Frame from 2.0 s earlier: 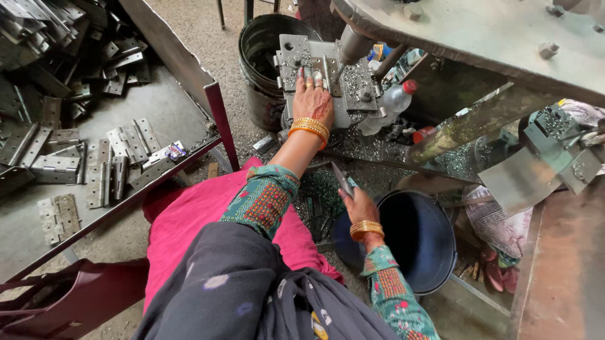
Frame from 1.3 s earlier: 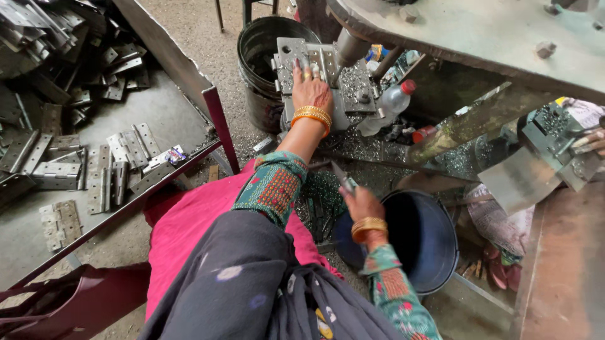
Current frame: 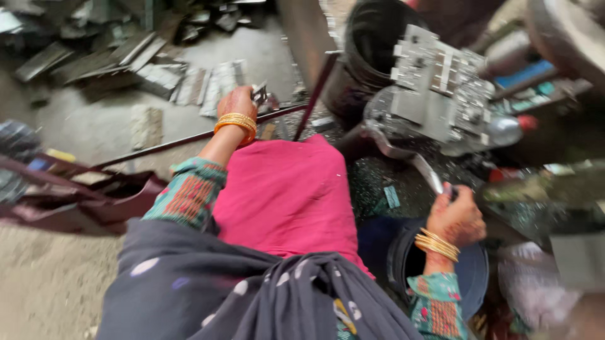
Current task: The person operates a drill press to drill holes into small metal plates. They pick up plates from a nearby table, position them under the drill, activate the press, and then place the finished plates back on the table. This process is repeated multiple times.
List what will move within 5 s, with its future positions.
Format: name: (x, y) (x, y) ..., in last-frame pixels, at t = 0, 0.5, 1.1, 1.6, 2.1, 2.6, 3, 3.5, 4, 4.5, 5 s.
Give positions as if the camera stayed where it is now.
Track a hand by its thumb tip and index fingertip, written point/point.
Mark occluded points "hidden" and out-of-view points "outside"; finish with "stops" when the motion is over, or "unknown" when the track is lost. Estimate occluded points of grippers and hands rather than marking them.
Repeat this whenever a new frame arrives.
bent metal lever handle: (427, 172) (433, 179) (409, 174) (400, 181) (405, 181) (405, 182) (408, 175) (417, 167) (427, 167) stops
steel butt hinge: (446, 71) (446, 71) (461, 42) (457, 50) (458, 39) hidden hidden hidden hidden hidden hidden
steel butt hinge: (257, 94) (440, 107) (451, 82) (449, 91) (451, 80) (451, 68) (452, 57) (441, 103) (450, 92) (443, 95) (446, 91)
left hand: (250, 103)/(255, 93) (434, 136)/(435, 118) (427, 105)/(422, 95) (424, 113)/(421, 102) (426, 100)/(424, 89) (425, 92)/(423, 81) (429, 82)/(426, 70) (412, 122)/(416, 108) (438, 110)/(437, 102) (432, 125)/(422, 120) (431, 115)/(424, 101)
right hand: (444, 185)/(454, 192) (431, 186)/(444, 182) (401, 194)/(408, 198) (394, 196)/(400, 204) (396, 196)/(404, 202) (396, 196)/(405, 203) (408, 188)/(419, 193) (432, 176)/(442, 178) (440, 171)/(447, 177) stops

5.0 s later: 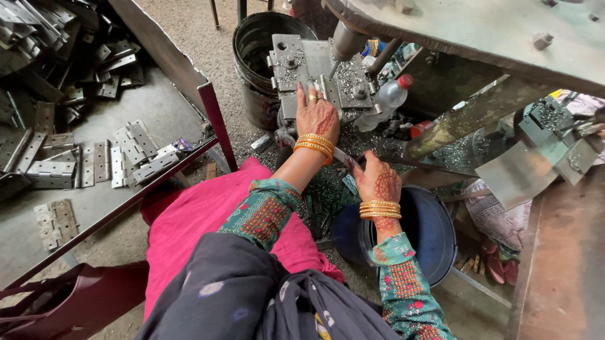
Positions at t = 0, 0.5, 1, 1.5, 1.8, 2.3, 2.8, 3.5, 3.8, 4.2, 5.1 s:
bent metal lever handle: (341, 157) (338, 179) (337, 171) (333, 175) (334, 176) (336, 167) (335, 171) (337, 174) (337, 175) (343, 165) (341, 157)
steel butt hinge: (322, 90) (325, 91) (321, 82) (317, 80) (318, 86) (319, 72) (318, 73) (319, 75) (322, 58) (322, 72) (322, 72)
steel butt hinge: (120, 166) (120, 166) (120, 166) (120, 166) (120, 166) (120, 166) (120, 166) (120, 166) (120, 166) (120, 166) (136, 145)
left hand: (329, 112)/(320, 101) (329, 111)/(323, 101) (325, 103)/(318, 95) (323, 103)/(318, 95) (323, 107)/(318, 104) (321, 96)/(316, 91) (321, 96)/(316, 87) (318, 93)/(315, 88) (323, 72)/(319, 64) (259, 140)/(256, 126) (144, 149)/(138, 141)
right hand: (351, 160)/(365, 162) (337, 191)/(347, 195) (340, 189)/(352, 189) (336, 186)/(347, 191) (338, 190)/(346, 195) (337, 186)/(349, 191) (338, 185)/(349, 190) (340, 187)/(348, 189) (338, 184)/(348, 187) (358, 178)/(368, 175) (364, 162)/(377, 168)

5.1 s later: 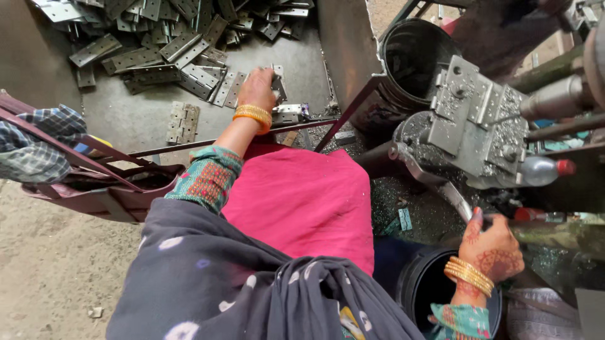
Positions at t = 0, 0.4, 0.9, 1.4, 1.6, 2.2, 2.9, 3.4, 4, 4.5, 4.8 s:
bent metal lever handle: (451, 193) (462, 196) (462, 200) (460, 197) (459, 202) (458, 201) (430, 203) (436, 197) (436, 201) (466, 208) (470, 208)
steel butt hinge: (489, 105) (489, 105) (489, 105) (489, 105) (489, 105) (489, 105) (500, 85) (503, 71) hidden hidden hidden
steel butt hinge: (276, 85) (442, 125) (466, 131) (407, 54) (405, 78) (484, 147) (485, 122) (490, 107) (505, 90) (481, 150) (486, 137)
left hand: (268, 89)/(268, 78) (409, 128)/(411, 115) (424, 136)/(453, 129) (377, 75)/(385, 71) (391, 95)/(399, 90) (461, 169)/(456, 155) (465, 143)/(458, 131) (470, 129)/(471, 114) (478, 115)/(481, 97) (452, 168)/(462, 152) (502, 141)/(499, 137)
right hand: (476, 212)/(485, 224) (476, 210)/(489, 220) (479, 208)/(489, 218) (478, 210)/(490, 221) (479, 211)/(489, 223) (459, 214)/(472, 214) (430, 219)/(437, 226) (437, 217)/(443, 226) (433, 218)/(438, 228) (487, 204)/(495, 207) (492, 205)/(500, 204)

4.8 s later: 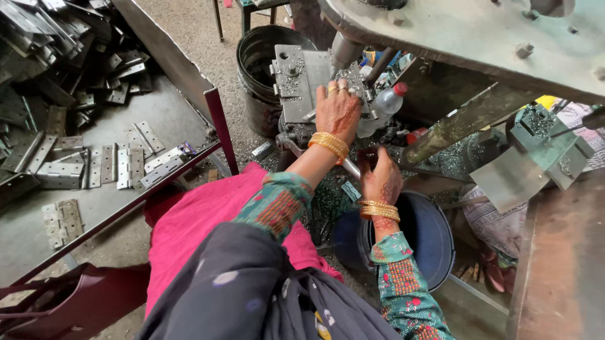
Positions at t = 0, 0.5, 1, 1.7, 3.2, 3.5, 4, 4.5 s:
bent metal lever handle: (349, 165) (344, 163) (342, 168) (339, 175) (353, 180) hidden hidden hidden
steel butt hinge: (326, 106) (325, 109) (323, 98) (324, 82) stops
left hand: (345, 102)/(343, 100) (325, 135)/(320, 130) (331, 123)/(320, 111) (326, 108)/(322, 97) (145, 196)/(134, 192) (133, 213)/(124, 205) (107, 218)/(107, 207) (93, 224)/(94, 217)
right hand: (360, 155)/(368, 150) (357, 155)/(365, 157) (348, 182)/(360, 181) (340, 190)/(350, 194) (329, 167)/(336, 167) (255, 187)/(262, 185) (168, 190)/(177, 186) (199, 174)/(209, 170)

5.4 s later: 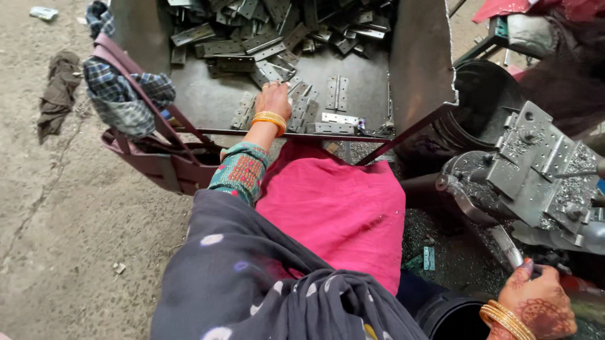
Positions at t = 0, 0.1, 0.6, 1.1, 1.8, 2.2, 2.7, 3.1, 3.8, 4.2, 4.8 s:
bent metal lever handle: (503, 242) (501, 245) (503, 242) (512, 241) (470, 245) (475, 238) (469, 239) (477, 238) (517, 254) (515, 246) (462, 248)
steel butt hinge: (553, 158) (553, 158) (553, 158) (553, 158) (566, 133) (557, 127) hidden hidden hidden hidden hidden
steel butt hinge: (302, 111) (303, 96) (311, 91) (534, 193) (542, 171) (540, 162) (556, 149) (568, 136) (576, 182) (538, 179) (548, 177)
left hand: (287, 102)/(288, 90) (301, 110)/(304, 94) (299, 116)/(298, 107) (526, 209)/(539, 201) (528, 199)/(521, 182) (526, 181)/(524, 166) (538, 171)/(543, 151) (545, 161)/(545, 145) (566, 203)/(572, 195) (520, 203)/(517, 189) (525, 199)/(519, 191)
right hand: (527, 275)/(536, 285) (525, 275)/(534, 286) (524, 273)/(531, 284) (514, 266)/(532, 271) (465, 260)/(468, 267) (472, 261)/(474, 267) (465, 255)/(465, 265) (472, 255)/(476, 265) (550, 257)/(562, 263) (541, 258)/(546, 266) (457, 257)/(461, 268)

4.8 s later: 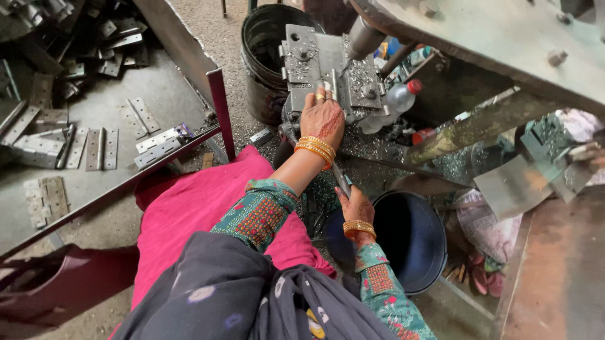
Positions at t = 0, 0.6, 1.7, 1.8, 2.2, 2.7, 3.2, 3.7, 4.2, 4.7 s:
bent metal lever handle: (338, 176) (342, 166) (355, 173) (352, 159) (352, 159) (354, 151) (357, 156) (353, 150) (341, 170) (341, 175)
steel butt hinge: (333, 86) (334, 71) (336, 60) (336, 60) (336, 60) (336, 60) (336, 60) (336, 60) (334, 48) (339, 46)
steel butt hinge: (158, 152) (158, 152) (158, 152) (158, 152) (151, 158) (196, 116) (339, 99) (337, 96) (336, 84) (341, 85)
left hand: (335, 112)/(329, 108) (333, 93)/(330, 93) (278, 123)/(279, 113) (222, 136)/(221, 132) (167, 158)/(154, 151) (205, 125)/(198, 112) (343, 116)/(339, 111) (341, 117)/(334, 120) (337, 107)/(331, 100) (343, 115)/(333, 117)
right hand: (337, 186)/(349, 191) (347, 178)/(355, 182) (364, 178)/(374, 176) (380, 160)/(387, 159) (362, 145)/(370, 150) (367, 143)/(378, 144) (365, 146)/(376, 151) (360, 154)/(372, 148) (340, 186)/(353, 191) (339, 187)/(348, 195)

